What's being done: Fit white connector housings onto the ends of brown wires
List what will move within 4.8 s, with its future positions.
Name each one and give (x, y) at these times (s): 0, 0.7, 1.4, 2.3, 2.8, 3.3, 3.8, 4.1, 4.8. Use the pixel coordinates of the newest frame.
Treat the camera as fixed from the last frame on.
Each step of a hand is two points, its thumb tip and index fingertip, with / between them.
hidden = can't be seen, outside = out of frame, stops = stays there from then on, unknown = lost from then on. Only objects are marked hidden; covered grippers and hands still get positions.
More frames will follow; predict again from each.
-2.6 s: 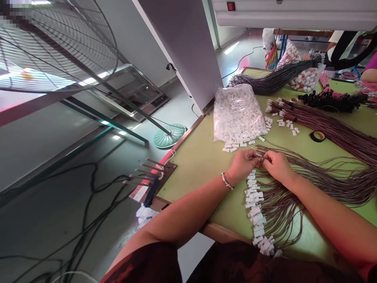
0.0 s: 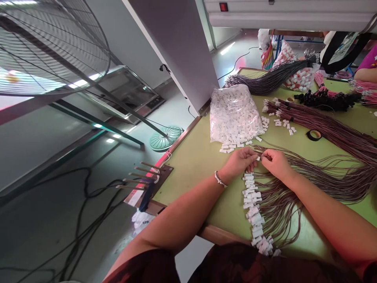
white connector housing: hidden hidden hidden hidden hidden hidden (237, 150) (250, 153) (255, 157)
left hand: (261, 156)/(255, 159) (259, 158)/(257, 158) (260, 157)/(257, 158) (259, 159)/(259, 161) (258, 162)/(257, 164) (232, 150)/(233, 151) (236, 149)/(239, 149) (249, 154)/(247, 150) (257, 158)/(255, 157)

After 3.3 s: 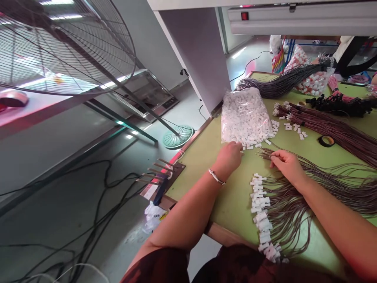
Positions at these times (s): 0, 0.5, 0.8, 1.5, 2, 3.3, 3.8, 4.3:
white connector housing: hidden (246, 152) (259, 155) (265, 160) (267, 165) (258, 158) (259, 160) (260, 160)
left hand: (242, 152)/(242, 153) (246, 151)/(248, 151) (259, 157)/(257, 153) (267, 161)/(264, 160) (269, 165)/(266, 165) (258, 157)/(260, 158) (262, 158)/(263, 160) (262, 158)/(261, 161)
right hand: (271, 157)/(269, 158) (270, 162)/(271, 166) (273, 162)/(274, 167) (272, 163)/(271, 167) (271, 166)/(269, 170) (271, 161)/(270, 163) (272, 164)/(271, 167) (274, 163)/(273, 167)

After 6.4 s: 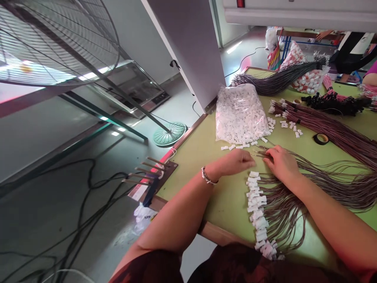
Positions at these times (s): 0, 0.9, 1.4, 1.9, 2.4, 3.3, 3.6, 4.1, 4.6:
white connector housing: hidden hidden hidden (259, 154) (258, 153) (260, 157) (260, 160) (258, 177) hidden
right hand: (266, 158)/(267, 156) (266, 156)/(264, 154) (269, 155)/(271, 157) (271, 158)/(273, 160) (272, 158)/(274, 160) (269, 161)/(270, 162) (267, 162)/(269, 164) (270, 153)/(270, 155) (268, 155)/(269, 157)

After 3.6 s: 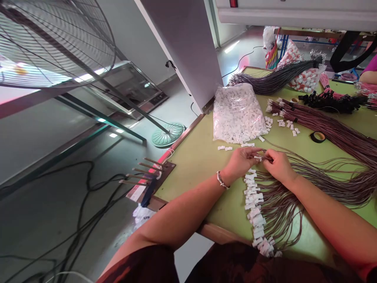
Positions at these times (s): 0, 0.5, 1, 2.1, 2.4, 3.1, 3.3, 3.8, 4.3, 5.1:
white connector housing: (258, 159) (256, 176) hidden hidden hidden hidden hidden hidden hidden hidden
white connector housing: hidden hidden (231, 147) (256, 153) (258, 157) (256, 163) (252, 171) hidden hidden hidden
left hand: (261, 161)/(263, 151) (257, 171)/(263, 172) (229, 150)/(234, 149) (258, 157)/(257, 152) (259, 160)/(259, 157) (256, 168)/(256, 166) (250, 165)/(251, 166) (248, 144)/(250, 146) (256, 152)/(258, 151) (259, 158)/(259, 155)
right hand: (265, 161)/(266, 163) (267, 152)/(267, 154) (266, 154)/(267, 156) (267, 156)/(268, 159) (266, 159)/(266, 162) (264, 159)/(265, 161) (264, 153)/(265, 154) (266, 154)/(264, 153) (268, 157)/(269, 159) (268, 156)/(269, 160)

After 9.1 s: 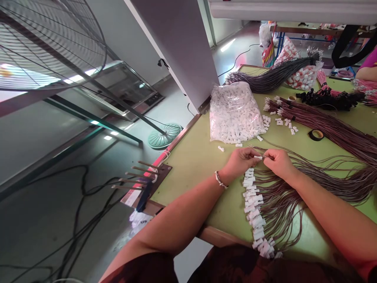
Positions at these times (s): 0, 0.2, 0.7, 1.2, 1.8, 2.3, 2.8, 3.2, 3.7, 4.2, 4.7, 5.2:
white connector housing: (258, 158) (259, 158) (257, 157) (256, 156) (259, 159) (254, 176) (252, 161) (252, 161) (252, 161) hidden hidden hidden
white connector housing: hidden hidden hidden hidden hidden hidden hidden (253, 153) (255, 156) (259, 158) stops
left hand: (262, 160)/(260, 159) (263, 161)/(260, 160) (262, 160)/(258, 159) (262, 159)/(258, 157) (261, 161)/(262, 161) (254, 175)/(255, 175) (239, 144)/(242, 147) (255, 150)/(255, 154) (255, 153)/(256, 156) (258, 156)/(258, 160) stops

